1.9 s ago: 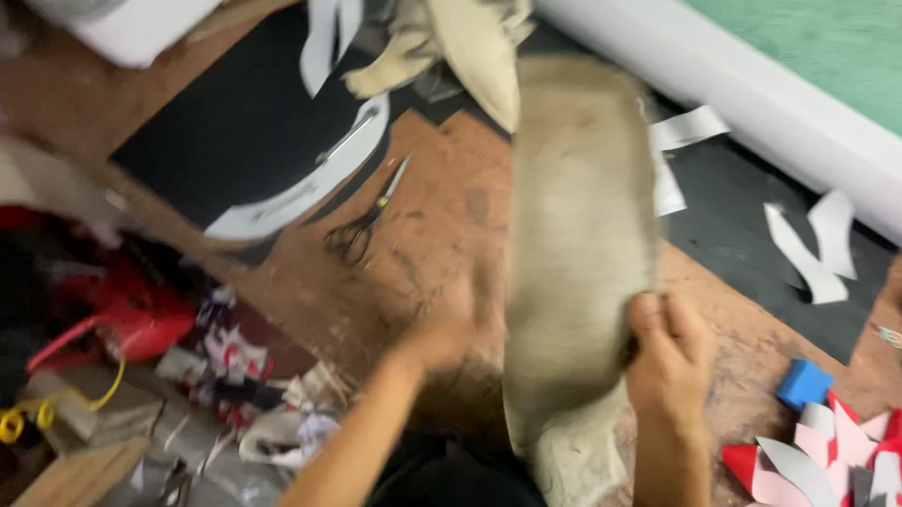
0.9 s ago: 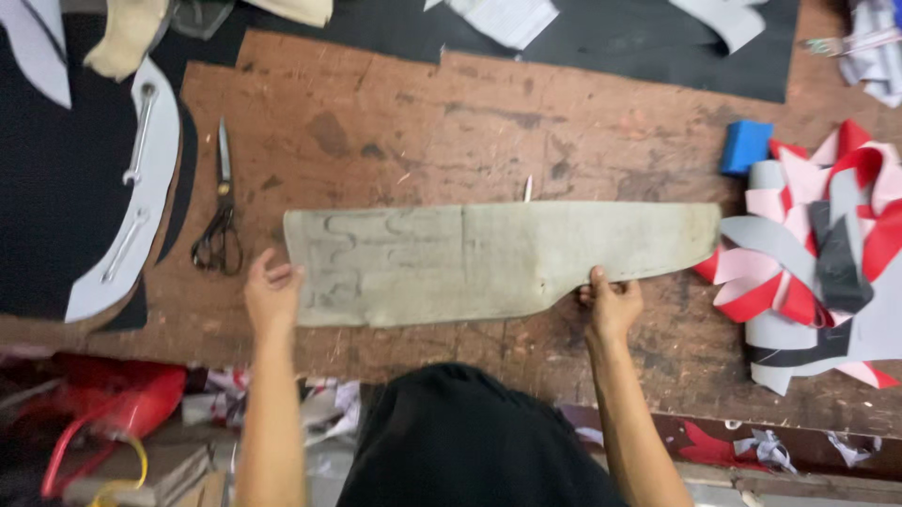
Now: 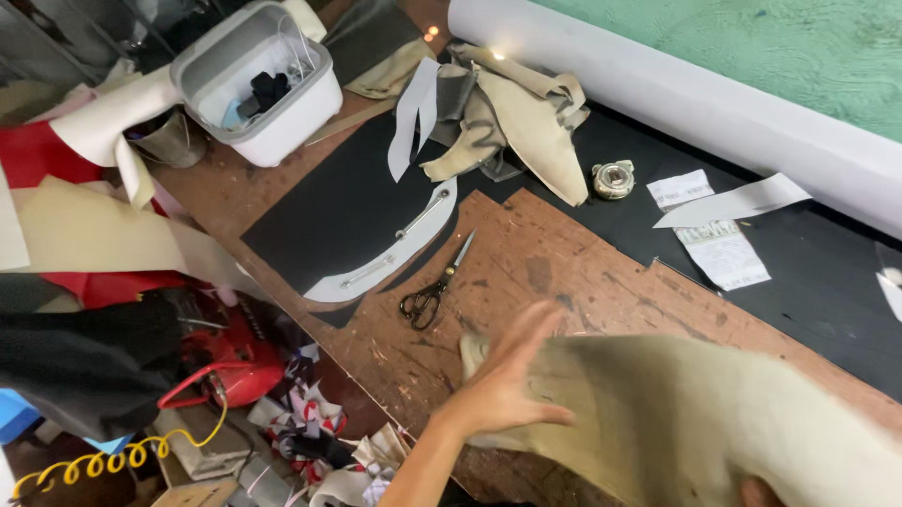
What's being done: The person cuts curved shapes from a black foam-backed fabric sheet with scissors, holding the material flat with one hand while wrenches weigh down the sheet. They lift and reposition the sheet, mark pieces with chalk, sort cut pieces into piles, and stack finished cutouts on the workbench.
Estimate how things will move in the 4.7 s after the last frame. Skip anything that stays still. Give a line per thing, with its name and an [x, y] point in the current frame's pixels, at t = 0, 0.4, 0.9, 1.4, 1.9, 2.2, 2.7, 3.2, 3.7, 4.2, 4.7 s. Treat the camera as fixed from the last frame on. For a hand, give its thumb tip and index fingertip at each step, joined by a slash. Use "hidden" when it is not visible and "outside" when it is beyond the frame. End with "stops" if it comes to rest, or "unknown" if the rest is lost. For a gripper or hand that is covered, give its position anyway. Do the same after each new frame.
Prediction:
long beige upholstery panel: [676, 415] [675, 379] [422, 266] outside hidden hidden hidden hidden hidden hidden hidden
black-handled scissors: [441, 284] [441, 284] [441, 284] [441, 284] [441, 284] [441, 284] [448, 282] [457, 310] [332, 337] [333, 334] [356, 352]
left hand: [564, 421]/[551, 316] [540, 441]/[583, 330] [325, 211]/[348, 197] outside [365, 155]/[366, 141] [338, 249]/[346, 235] [331, 275]/[355, 264] [339, 290]/[374, 277] [372, 275]/[393, 263] [424, 254]/[445, 236] [445, 171]/[460, 165]
right hand: [786, 404]/[780, 403] [794, 369]/[782, 356] [494, 285]/[490, 281] [458, 365]/[467, 357] [457, 370]/[461, 369] [452, 341]/[462, 339] [422, 317]/[450, 298] [437, 340]/[454, 346] [308, 360]/[310, 360] [301, 353]/[309, 349] [328, 368]/[332, 366]

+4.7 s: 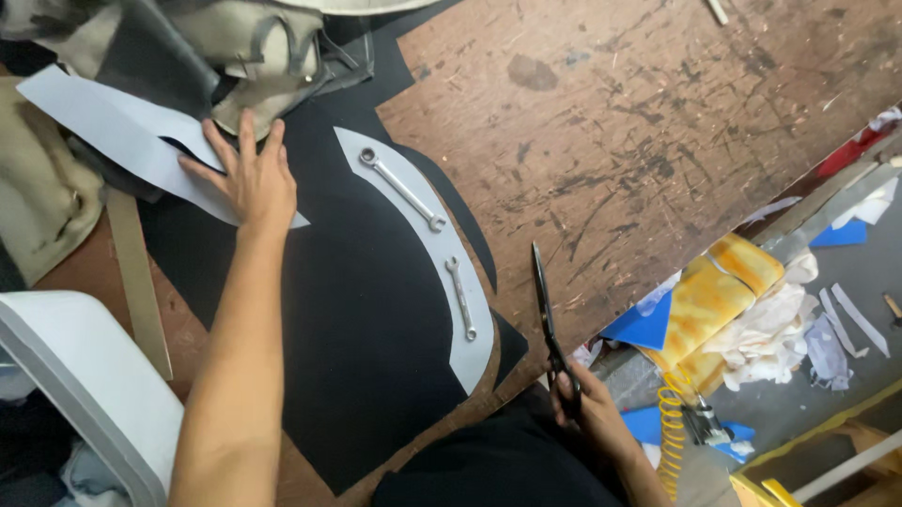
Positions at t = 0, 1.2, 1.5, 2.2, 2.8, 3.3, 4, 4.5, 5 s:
black-handled scissors: [551, 338] [536, 220] [536, 220] [547, 221] [557, 255] [537, 458] [507, 456] [498, 441] [495, 436]
beige upholstery scrap with dark markings: [275, 63] [251, 65] [251, 65] [251, 65] hidden hidden hidden hidden hidden
left hand: [290, 153]/[287, 126] [348, 162]/[335, 132] [350, 165]/[338, 135] [410, 207]/[376, 168] [428, 275]/[415, 243] [469, 352]/[462, 313] [465, 350]/[459, 315] [464, 342]/[463, 311] [465, 341]/[464, 311]
right hand: [559, 377]/[546, 373] [396, 188]/[390, 178] [391, 180]/[390, 168] [543, 278]/[563, 247] [567, 300]/[579, 291] outside/[560, 494] outside/[520, 490] [523, 498]/[513, 472] [519, 492]/[509, 467]

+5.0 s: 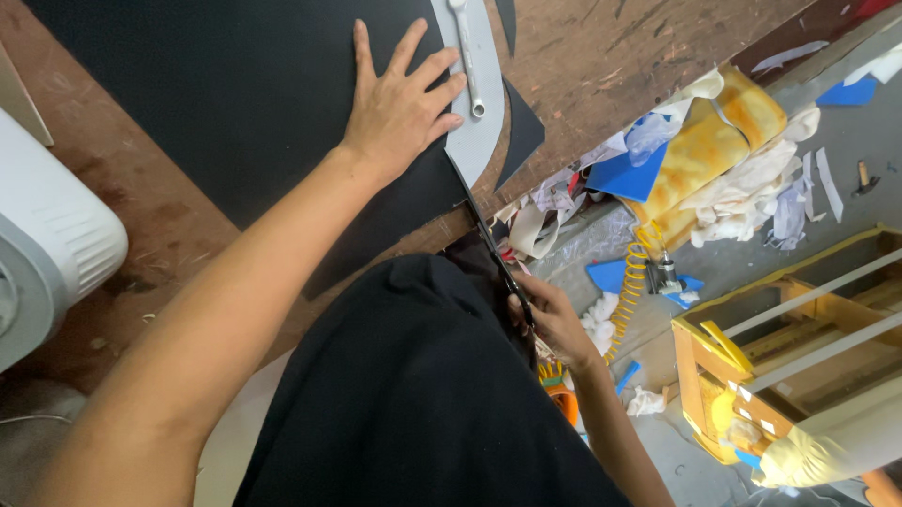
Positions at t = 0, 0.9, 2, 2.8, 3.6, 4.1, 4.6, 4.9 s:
black-handled scissors: [489, 242] [436, 258] [449, 210] [471, 173] [475, 129] [478, 110] [466, 62] [465, 43]
left hand: [459, 124]/[460, 81] [458, 83]/[462, 77] [449, 55]/[453, 17] [448, 24]/outside outside unknown
right hand: [511, 299]/[499, 278] [426, 309]/[417, 298] [444, 279]/[432, 265] [482, 239]/[465, 226] [494, 193]/[474, 188] [500, 171]/[482, 169] [500, 137]/[481, 137] [502, 118]/[481, 117]

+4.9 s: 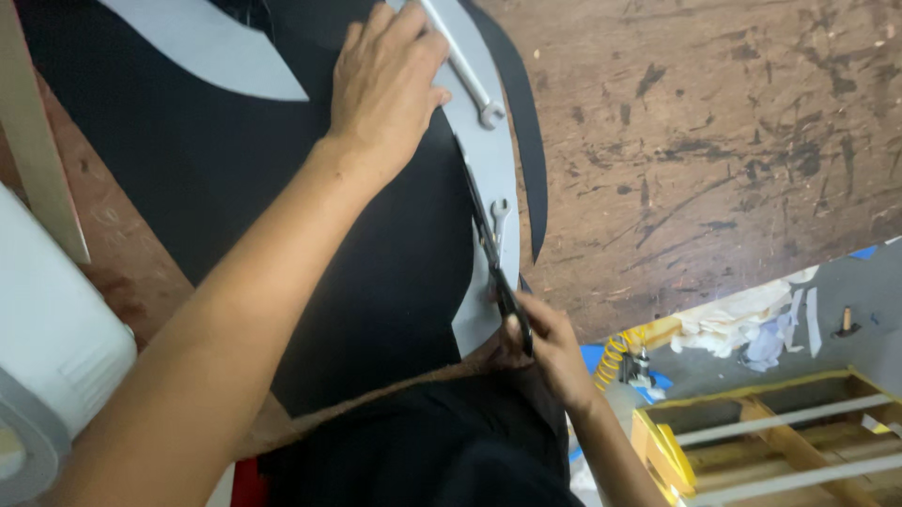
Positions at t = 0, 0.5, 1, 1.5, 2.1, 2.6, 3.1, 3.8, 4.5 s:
black-handled scissors: [490, 251] [497, 228] [496, 220] [496, 204] [492, 170] [497, 163] [457, 177] [434, 169] [420, 129]
black fabric sheet: [381, 253] [381, 253] [381, 253] [381, 253] [381, 253] [381, 253] [360, 236] [353, 223] [340, 213]
right hand: [507, 321]/[490, 300] [523, 301]/[507, 277] [525, 286]/[509, 267] [528, 269]/[512, 246] [531, 238]/[512, 219] [542, 234]/[526, 210] [475, 243]/[465, 225] [440, 233]/[432, 220] [419, 199]/[415, 190]

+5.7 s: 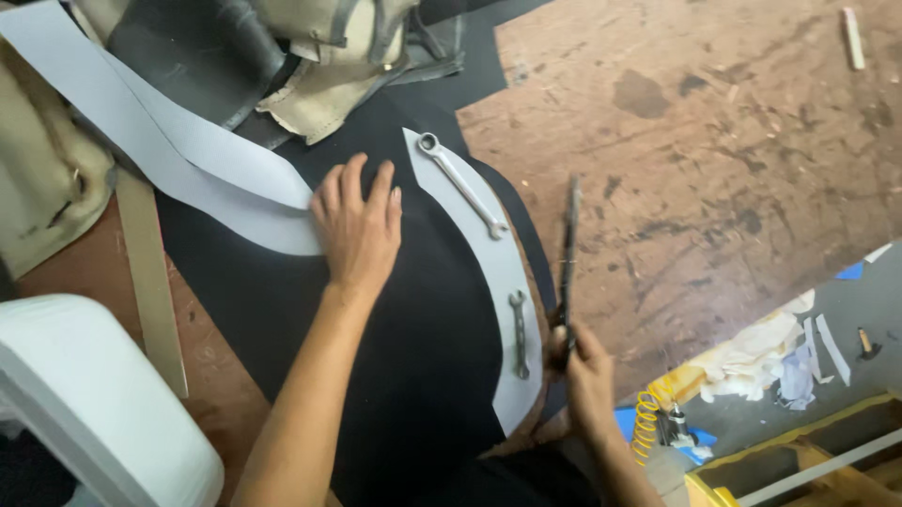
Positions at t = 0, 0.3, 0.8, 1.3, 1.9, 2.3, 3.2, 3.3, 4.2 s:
black-handled scissors: [567, 282] [628, 272] [626, 245] [560, 81] [506, 78] [502, 83] [622, 124] [626, 148] [627, 175]
thin black fabric strip: [526, 232] [526, 232] [526, 232] [510, 200] [514, 189] [510, 196] hidden hidden hidden
left hand: [402, 199]/[391, 170] [527, 306]/[522, 267] [530, 246]/[537, 210] [539, 260]/[541, 228] [556, 258]/[556, 227] [554, 263]/[553, 234] outside outside/[485, 506] [467, 452]/[456, 430]
right hand: [558, 332]/[548, 319] [618, 324]/[627, 306] [639, 292]/[625, 279] [614, 76]/[591, 96] [571, 51]/[552, 80] [559, 66]/[542, 88] [655, 161]/[638, 145] [658, 201]/[654, 175] [651, 247]/[657, 216]

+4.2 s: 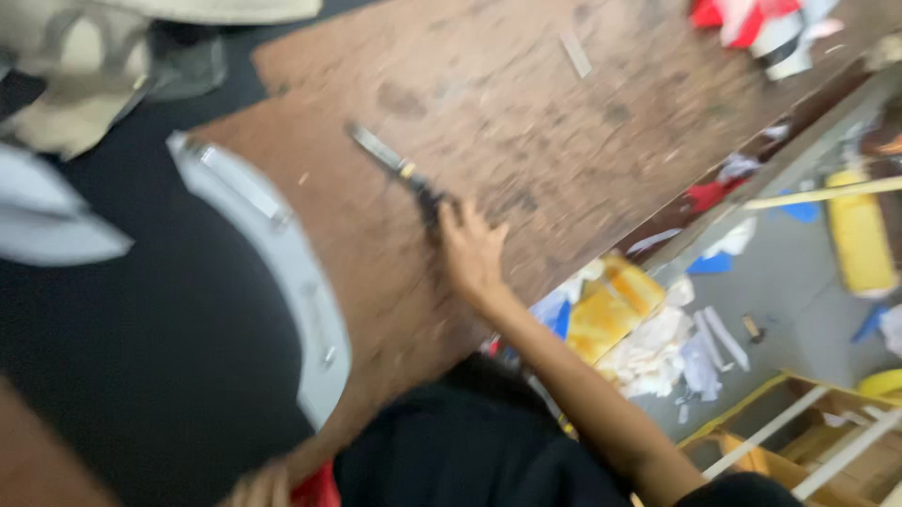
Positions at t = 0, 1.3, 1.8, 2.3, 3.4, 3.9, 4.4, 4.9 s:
curved gray fabric piece with black underside: [293, 253] [293, 253] [293, 253] [448, 131] [517, 58] [526, 45] [490, 82] [482, 100]
curved black fabric piece: hidden hidden hidden hidden [577, 5] [603, 11] stops
white chalk stick: [575, 54] [575, 54] [575, 54] [575, 54] [560, 41] [577, 103] [573, 128] [558, 144]

